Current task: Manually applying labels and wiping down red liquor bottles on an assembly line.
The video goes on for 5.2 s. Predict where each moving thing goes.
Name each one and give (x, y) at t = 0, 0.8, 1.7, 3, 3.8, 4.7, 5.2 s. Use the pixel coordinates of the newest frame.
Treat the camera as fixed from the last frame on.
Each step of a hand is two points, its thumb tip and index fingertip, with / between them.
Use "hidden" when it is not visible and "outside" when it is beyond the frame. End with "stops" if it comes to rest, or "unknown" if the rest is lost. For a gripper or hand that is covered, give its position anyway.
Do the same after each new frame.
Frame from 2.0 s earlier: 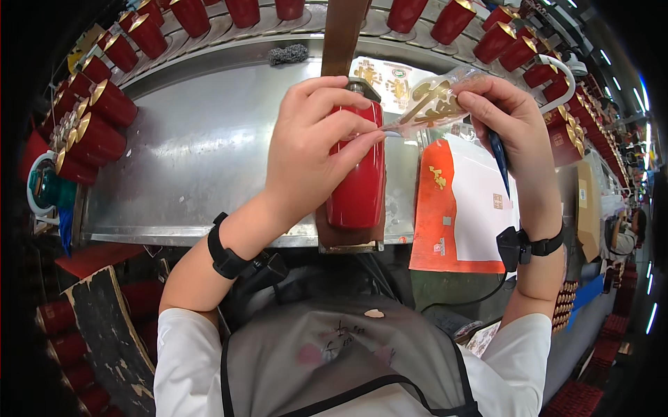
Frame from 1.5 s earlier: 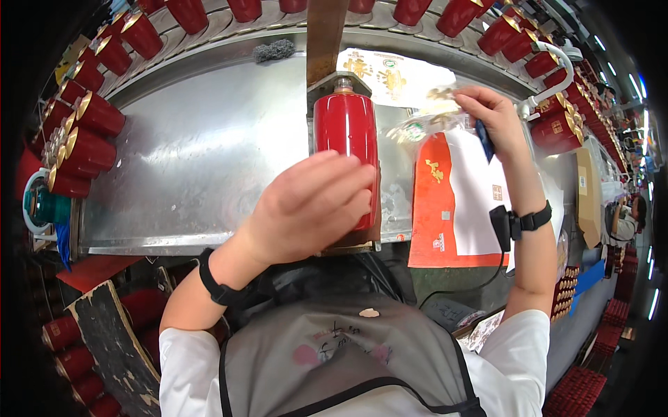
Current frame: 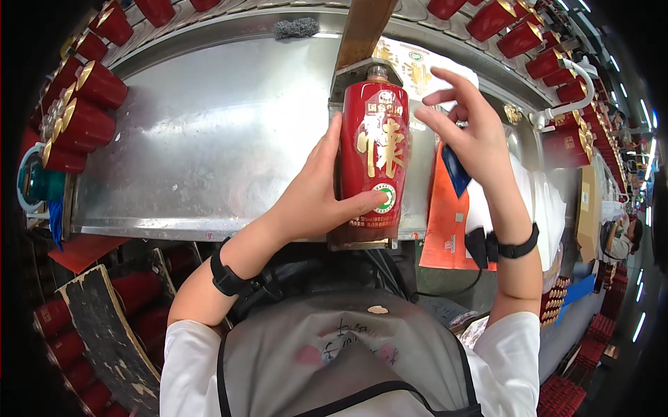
large gold character decal with green seal: (382, 151) (380, 156) (379, 156) (379, 149) (377, 137) (375, 147) (375, 149)
blue squeegee: (455, 170) (421, 240) (419, 240) (417, 236) (418, 220) (414, 235) (415, 235)
left hand: (381, 196)/(337, 119) (381, 105)/(356, 96) (388, 111)/(365, 95) (390, 110)/(373, 96) (386, 126)/(374, 103) (385, 131)/(362, 104) (383, 132)/(366, 108)
right hand: (416, 121)/(432, 78) (386, 198)/(404, 146) (384, 197)/(400, 146) (385, 191)/(399, 143) (385, 184)/(392, 140) (382, 193)/(393, 143) (386, 191)/(396, 145)

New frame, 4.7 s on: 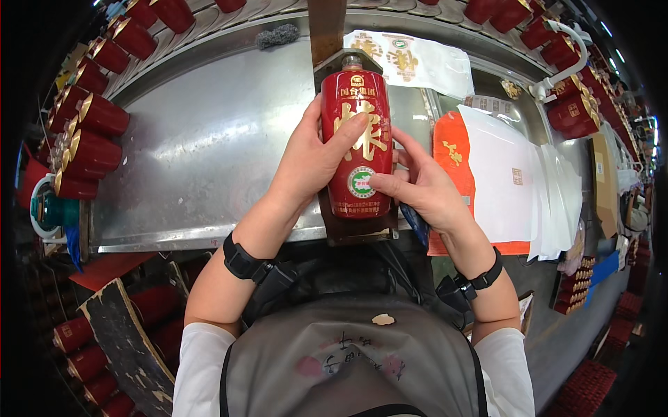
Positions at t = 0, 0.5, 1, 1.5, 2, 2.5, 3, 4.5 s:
red liquor bottle: (357, 141) (357, 143) (358, 134) (359, 133) (356, 127) (356, 137) (357, 140) (357, 143)
large gold character decal with green seal: (361, 138) (361, 139) (364, 128) (361, 130) (352, 117) (359, 131) (360, 134) (360, 137)
blue squeegee: (414, 223) (415, 223) (433, 198) (448, 175) (447, 182) (430, 219) (423, 208) (419, 208)
left hand: (365, 118)/(345, 97) (364, 120)/(349, 100) (341, 159)/(322, 113) (358, 206)/(333, 96) (357, 206)/(316, 103) (351, 202)/(318, 125) (357, 158)/(319, 119) (368, 159)/(326, 109)
right hand: (373, 182)/(383, 132) (375, 179)/(386, 133) (391, 157)/(387, 131) (402, 114)/(388, 130) (404, 124)/(388, 123) (390, 173)/(386, 141) (379, 162)/(386, 124) (375, 161)/(380, 123)

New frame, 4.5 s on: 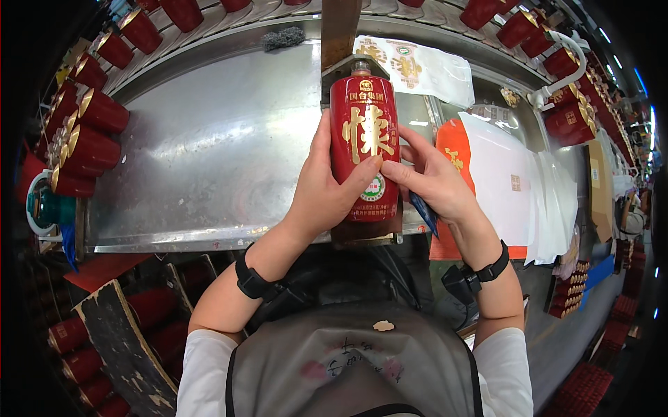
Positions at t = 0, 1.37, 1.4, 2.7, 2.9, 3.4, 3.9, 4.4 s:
blue squeegee: (424, 212) (430, 187) (429, 187) (447, 151) (434, 108) (391, 62) (425, 127) (421, 73)
left hand: (375, 162)/(334, 112) (347, 137)/(338, 107) (349, 138)/(340, 107) (383, 184)/(328, 112) (385, 205)/(328, 125) (389, 210)/(331, 124) (385, 207)/(328, 125) (378, 237)/(334, 125)
right hand: (383, 165)/(386, 127) (391, 130)/(384, 126) (389, 133)/(384, 127) (446, 101)/(423, 105) (430, 109)/(427, 82) (387, 74)/(382, 53) (417, 124)/(419, 111) (418, 84)/(415, 67)

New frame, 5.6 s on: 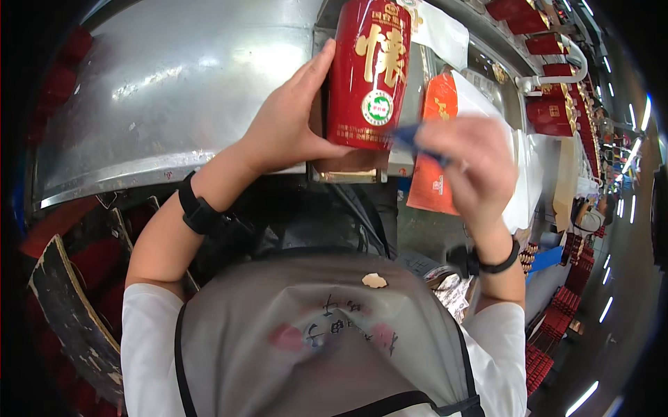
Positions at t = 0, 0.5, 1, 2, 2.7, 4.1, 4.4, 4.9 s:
large gold character decal with green seal: (382, 65) (402, 70) (397, 72) (365, 62) (371, 63) (397, 66) (393, 71) (385, 72)
blue squeegee: (420, 143) (344, 188) (332, 187) (444, 108) (389, 186) (432, 41) (432, 31) (363, 122)
left hand: (352, 147)/(337, 42) (355, 141)/(352, 50) (347, 142)/(344, 48) (335, 147)/(336, 60) (348, 148)/(339, 34) (360, 150)/(353, 46) (349, 154)/(347, 44) (342, 163)/(342, 49)
right hand: (435, 152)/(423, 137) (371, 204)/(351, 176) (359, 203)/(341, 183) (433, 107)/(437, 97) (410, 191)/(393, 180) (408, 113)/(390, 100) (421, 77)/(404, 59) (397, 88)/(388, 72)

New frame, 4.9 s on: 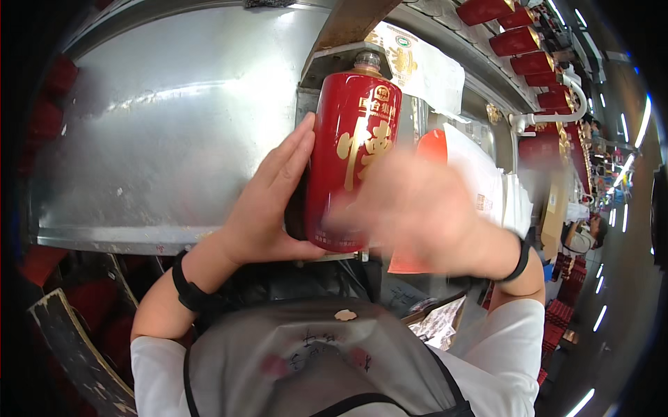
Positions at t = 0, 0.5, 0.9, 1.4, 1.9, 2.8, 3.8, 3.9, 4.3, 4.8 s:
red liquor bottle: (353, 156) (349, 157) (347, 158) (349, 159) (353, 155) (346, 159) (343, 155) (332, 156) (338, 153) (347, 153)
large gold character decal with green seal: (367, 149) (352, 158) (348, 154) (354, 156) (364, 139) (355, 157) (340, 153) (339, 153) (333, 145) (329, 129)
blue squeegee: (339, 231) (330, 278) (425, 132) (390, 142) (331, 233) (433, 121) (312, 208) (369, 53) (447, 227) (482, 188)
left hand: (324, 240)/(320, 130) (315, 238)/(318, 127) (313, 238)/(313, 129) (318, 233)/(319, 127) (323, 234)/(323, 129) (318, 240)/(316, 131) (315, 238)/(306, 136) (312, 235)/(296, 134) (322, 233)/(294, 126) (333, 231)/(340, 158)
right hand: (377, 187)/(367, 175) (405, 157)/(393, 139) (389, 202)/(375, 191) (384, 180)/(364, 167) (371, 187)/(349, 170) (403, 164)/(401, 144) (365, 154)/(356, 136) (336, 147)/(335, 128) (451, 235)/(449, 207) (472, 165)/(482, 166)

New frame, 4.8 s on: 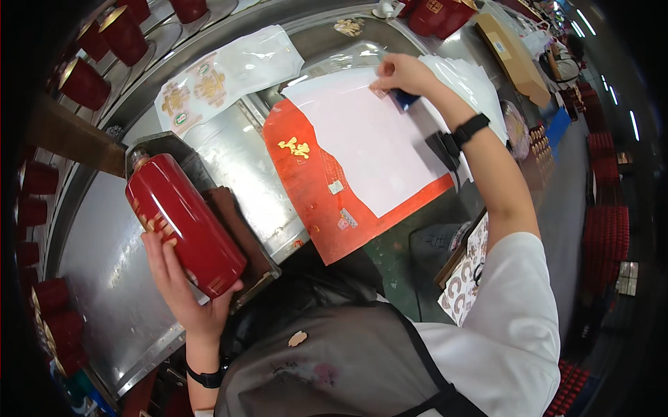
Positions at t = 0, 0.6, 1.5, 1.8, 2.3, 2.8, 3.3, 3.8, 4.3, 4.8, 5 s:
blue squeegee: (403, 98) (407, 68) (214, 205) (214, 186) (254, 242) stops
small gold square decal with 2026: hidden hidden (185, 219) (183, 203) (189, 206) (192, 210) (191, 211) (194, 212) stops
left hand: (238, 273)/(170, 238) (240, 277)/(153, 240) (233, 277)/(148, 215) (195, 223)/(148, 189) (169, 196)/(152, 183) (169, 199)/(151, 183) stops
right hand: (371, 88)/(385, 79) (379, 64)/(389, 64) (172, 199)/(177, 193) (167, 178)/(175, 153) (207, 243)/(200, 161) (210, 236)/(203, 165) (204, 241)/(199, 163) (213, 241)/(203, 166) (212, 244)/(201, 167) (213, 249)/(200, 167) (213, 250)/(199, 166)

